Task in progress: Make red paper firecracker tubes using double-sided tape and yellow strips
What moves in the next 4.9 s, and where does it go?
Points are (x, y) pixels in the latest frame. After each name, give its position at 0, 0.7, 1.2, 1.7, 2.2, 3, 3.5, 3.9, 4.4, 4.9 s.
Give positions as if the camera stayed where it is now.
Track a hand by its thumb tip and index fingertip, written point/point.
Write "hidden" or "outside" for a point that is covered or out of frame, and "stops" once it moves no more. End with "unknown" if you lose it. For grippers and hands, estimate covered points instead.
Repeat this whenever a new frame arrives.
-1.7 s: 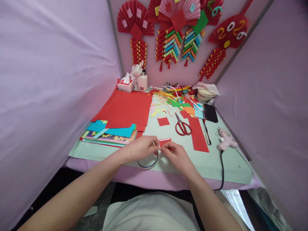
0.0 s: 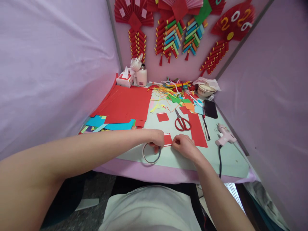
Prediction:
red-handled scissors: (181, 121) (181, 121) (181, 121) (181, 121) (181, 121) (181, 121) (181, 121) (181, 121) (181, 120) (185, 130)
right hand: (174, 143)/(175, 147) (174, 143)/(174, 146) (175, 144)/(176, 146) (174, 149)/(169, 146) (171, 152)/(167, 148) (171, 153)/(167, 148) (173, 154)/(165, 147) (172, 154)/(163, 146) (182, 129)/(180, 128) (188, 133)/(192, 135)

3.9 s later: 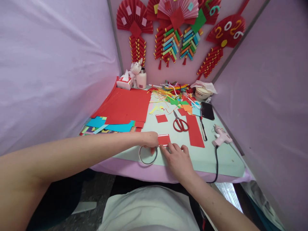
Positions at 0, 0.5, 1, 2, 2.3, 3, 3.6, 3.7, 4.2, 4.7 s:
roll of double-sided tape: (148, 153) (148, 153) (148, 154) (149, 152) (150, 150) (150, 149) (153, 141) (152, 141) (141, 152) (138, 161)
red-handled scissors: (179, 122) (179, 121) (183, 131) (176, 161) (176, 160) (175, 159) (176, 160) (176, 164) (180, 127) (180, 127)
left hand: (158, 148)/(155, 151) (157, 148)/(153, 153) (158, 150)/(154, 152) (158, 148)/(154, 152) (160, 148)/(155, 151) (160, 146)/(155, 149) (164, 136)/(159, 138) (163, 136)/(158, 137) (151, 137)/(148, 141) (146, 144)/(145, 148)
right hand: (171, 154)/(161, 146) (180, 130)/(178, 129) (185, 133)/(189, 136) (180, 162)/(180, 157) (180, 162)/(180, 159) (180, 160)/(181, 159) (179, 162)/(180, 160) (180, 167)/(179, 164) (181, 132)/(185, 130) (164, 151)/(159, 146)

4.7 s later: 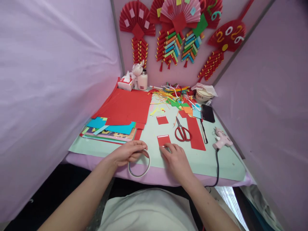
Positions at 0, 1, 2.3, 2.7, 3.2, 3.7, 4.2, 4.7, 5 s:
roll of double-sided tape: (139, 163) (137, 163) (135, 165) (135, 165) (139, 163) (152, 159) (151, 157) (148, 144) (149, 144)
larger red paper square: (164, 141) (167, 157) (159, 143) (159, 143) (161, 142) (163, 146) stops
left hand: (147, 146)/(145, 150) (146, 147)/(144, 150) (143, 146)/(142, 150) (143, 146)/(142, 150) (146, 144)/(144, 148) (158, 150)/(159, 151) (160, 151)/(159, 148) (159, 141)/(154, 143) (160, 143)/(154, 143)
right hand: (164, 154)/(159, 148) (172, 164)/(169, 158) (183, 79)/(180, 79) (161, 96)/(158, 93) (163, 153)/(159, 147) (163, 151)/(160, 156) (165, 149)/(165, 152) (170, 140)/(170, 143) (170, 140)/(169, 144)

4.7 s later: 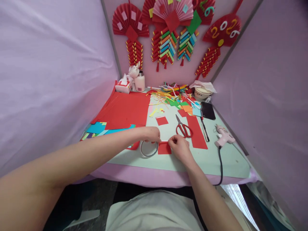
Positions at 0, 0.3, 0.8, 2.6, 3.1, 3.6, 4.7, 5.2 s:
right hand: (171, 141)/(171, 144) (171, 141)/(170, 145) (171, 141)/(171, 144) (173, 140)/(172, 141) (169, 148)/(163, 144) (168, 147)/(163, 144) (167, 148)/(163, 143) (166, 149)/(160, 141)

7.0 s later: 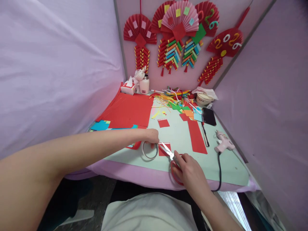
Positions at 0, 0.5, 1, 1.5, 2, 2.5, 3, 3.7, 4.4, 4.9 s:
roll of double-sided tape: (150, 150) (150, 149) (150, 148) (149, 140) (156, 147) (149, 143) (144, 143) (132, 117) (127, 115) (127, 109)
red-handled scissors: (173, 160) (172, 160) (172, 159) (170, 159) (169, 160) (185, 136) (180, 129) stops
larger red paper square: (164, 150) (164, 150) (164, 150) (164, 150) (164, 150) (164, 150) (164, 150) (171, 141) (165, 134) (164, 136)
left hand: (156, 144)/(152, 148) (157, 143)/(152, 147) (156, 144)/(153, 146) (158, 136)/(153, 136) (165, 139)/(161, 138) (155, 128)/(152, 130) (149, 128)/(146, 131) (133, 104)/(130, 107) (134, 114)/(132, 110) (133, 106)/(133, 101)
right hand: (175, 165)/(174, 153) (175, 161)/(173, 155) (176, 161)/(173, 155) (173, 163)/(171, 154) (172, 163)/(168, 156) (186, 143)/(187, 138) (172, 138)/(170, 134) (178, 138)/(172, 141) (170, 128)/(169, 134) (170, 129)/(168, 136)

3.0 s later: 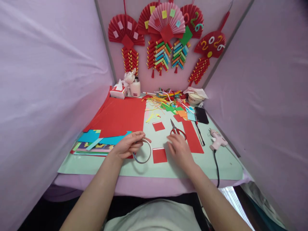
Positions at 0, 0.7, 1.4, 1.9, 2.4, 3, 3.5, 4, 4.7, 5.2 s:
roll of double-sided tape: (141, 151) (126, 124) (120, 122) (119, 115) (121, 118) stops
red-handled scissors: (176, 132) (176, 132) (176, 132) (176, 132) (176, 132) (176, 130) (173, 121) stops
larger red paper square: (159, 155) (170, 147) (162, 139) (163, 140) (163, 142) (160, 136) (160, 138) (160, 139) stops
left hand: (145, 135)/(142, 137) (125, 111)/(123, 114) (127, 120)/(125, 115) (126, 112)/(125, 106) (135, 120)/(129, 115) (161, 133)/(158, 136) (161, 136)/(159, 138) (162, 137)/(159, 139) (160, 135)/(159, 142) (163, 136)/(162, 139)
right hand: (170, 142)/(167, 138) (176, 142)/(170, 145) (167, 131)/(166, 138) (166, 133)/(165, 140) (165, 135)/(168, 143) (176, 132)/(177, 129) (175, 124)/(178, 123) (186, 143)/(187, 139) (166, 134)/(165, 136) (165, 135)/(166, 130)

